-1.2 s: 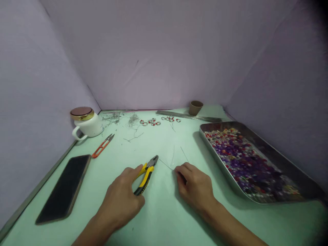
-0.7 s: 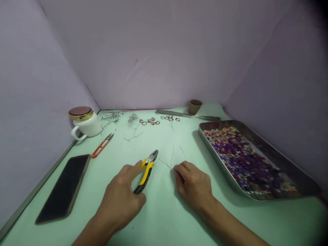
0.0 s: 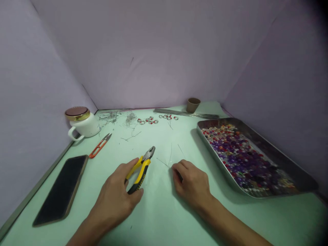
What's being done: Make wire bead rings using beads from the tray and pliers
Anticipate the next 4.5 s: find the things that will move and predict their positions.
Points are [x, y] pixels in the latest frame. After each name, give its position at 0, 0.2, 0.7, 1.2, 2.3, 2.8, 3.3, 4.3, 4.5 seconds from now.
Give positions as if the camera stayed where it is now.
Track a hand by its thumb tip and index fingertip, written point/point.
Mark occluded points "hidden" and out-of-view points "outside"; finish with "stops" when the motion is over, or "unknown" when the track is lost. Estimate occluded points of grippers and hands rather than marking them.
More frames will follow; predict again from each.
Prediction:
yellow and black pliers: [142, 166] [147, 166] [148, 166] [136, 161] [135, 158] [136, 159] [135, 158] [145, 168] [138, 163]
short straight wire piece: [165, 164] [165, 162] [166, 163] [178, 163] hidden hidden hidden [180, 149] [180, 149]
short straight wire piece: [171, 152] [171, 152] [171, 152] [171, 152] [169, 151] [165, 154] [162, 154] [163, 160] [180, 150]
left hand: [140, 186]/[139, 160] [131, 188]/[143, 161] [123, 188]/[145, 167] [135, 178]/[131, 161] [134, 177]/[128, 159] [134, 178]/[128, 159] [135, 178]/[129, 160] [131, 186]/[138, 163] [127, 181]/[133, 160]
right hand: [177, 172]/[174, 173] [176, 172]/[174, 172] [177, 171]/[173, 172] [184, 162]/[181, 161] [178, 161]/[175, 164] [175, 161]/[174, 162] [175, 162]/[172, 163] [174, 166]/[173, 169] [181, 159]/[181, 163]

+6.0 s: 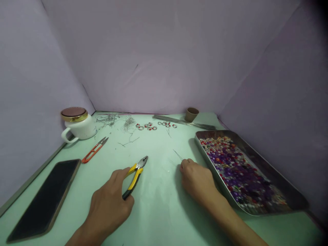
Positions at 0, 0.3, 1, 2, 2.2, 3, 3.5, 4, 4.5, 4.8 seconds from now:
yellow and black pliers: [136, 172] [136, 173] [137, 173] [138, 176] [138, 175] [139, 176] [138, 175] [140, 177] [142, 176] [139, 171]
short straight wire piece: [179, 156] [162, 167] [159, 170] stops
left hand: [124, 193]/[130, 169] [124, 193]/[130, 169] [124, 195]/[131, 170] [124, 199]/[132, 171] [124, 199]/[132, 171] [124, 200]/[133, 172] [123, 200]/[132, 172] [124, 201]/[133, 172] [130, 198]/[137, 171] [127, 193]/[132, 167]
right hand: [185, 168]/[185, 171] [174, 174]/[171, 178] [170, 178]/[168, 181] [169, 174]/[168, 176] [169, 175]/[166, 176] [170, 174]/[167, 176] [171, 173]/[167, 175] [171, 174]/[165, 176] stops

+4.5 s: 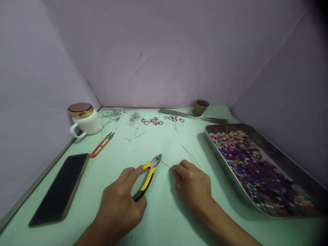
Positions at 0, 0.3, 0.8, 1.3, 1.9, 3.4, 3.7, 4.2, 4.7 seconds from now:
yellow and black pliers: [149, 172] [145, 166] [147, 166] [147, 163] [150, 173] [150, 169] [151, 167] [154, 170] [152, 165]
left hand: [137, 192]/[143, 166] [135, 188]/[138, 162] [135, 189]/[141, 162] [135, 188]/[140, 161] [136, 193]/[145, 167] [132, 189]/[145, 169] [132, 188]/[145, 169] [134, 187]/[148, 170] [132, 185]/[149, 167]
right hand: [179, 172]/[172, 173] [179, 172]/[173, 173] [181, 173]/[176, 176] [182, 173]/[177, 177] [184, 174]/[177, 177] [180, 172]/[179, 179] stops

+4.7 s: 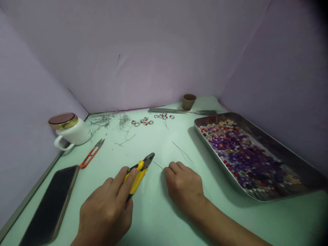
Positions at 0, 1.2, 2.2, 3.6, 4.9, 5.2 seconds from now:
yellow and black pliers: [140, 169] [103, 159] stops
short straight wire piece: [159, 165] [181, 149] [185, 152] stops
long bent thin wire: [126, 141] [126, 141] [125, 142] [145, 176] [133, 193] [132, 194]
left hand: [122, 193]/[137, 172] [109, 172]/[95, 161] [108, 171]/[101, 161] [123, 192]/[125, 177] [124, 189]/[125, 188] unknown
right hand: [174, 173]/[171, 180] [181, 155]/[182, 152] [126, 140]/[128, 139] [161, 173]/[160, 182] [147, 212]/[153, 207] [148, 215]/[151, 212]

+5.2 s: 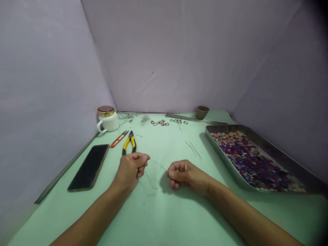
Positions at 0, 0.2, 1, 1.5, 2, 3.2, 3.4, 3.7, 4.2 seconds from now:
long bent thin wire: [155, 162] [154, 161] [155, 160] [157, 164] [154, 163] [162, 176] [162, 173] [162, 170] [165, 175]
right hand: [167, 175]/[167, 178] [165, 185]/[159, 182] [160, 193]/[158, 191] [157, 197]/[158, 194] [157, 200]/[161, 205] [165, 179]/[165, 177] [165, 178]/[165, 176] [166, 171]/[164, 171] [168, 174]/[164, 176]

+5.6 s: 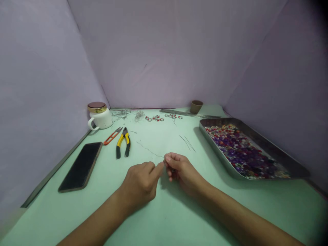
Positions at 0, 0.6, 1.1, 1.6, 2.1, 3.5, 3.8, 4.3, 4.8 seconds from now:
yellow and black pliers: [124, 139] [124, 139] [124, 139] [124, 139] [124, 139] [125, 136] [128, 141] [165, 174] [150, 153]
long bent thin wire: [164, 159] [162, 164] [160, 165] [164, 159] [162, 162] [174, 152] [176, 150] [184, 147] [180, 147]
left hand: [155, 175]/[163, 166] [160, 162]/[160, 161] [161, 168]/[162, 163] [164, 164]/[164, 163] [164, 157]/[162, 160] [131, 146]/[124, 143] [129, 152]/[127, 151] [149, 198]/[163, 184] [144, 184]/[157, 160]
right hand: [163, 158]/[168, 165] [161, 158]/[166, 167] [159, 161]/[161, 164] [161, 161]/[163, 162] [160, 165]/[162, 170] [172, 153]/[168, 156] [175, 152]/[169, 152] [183, 147]/[179, 150] [180, 147]/[176, 153]

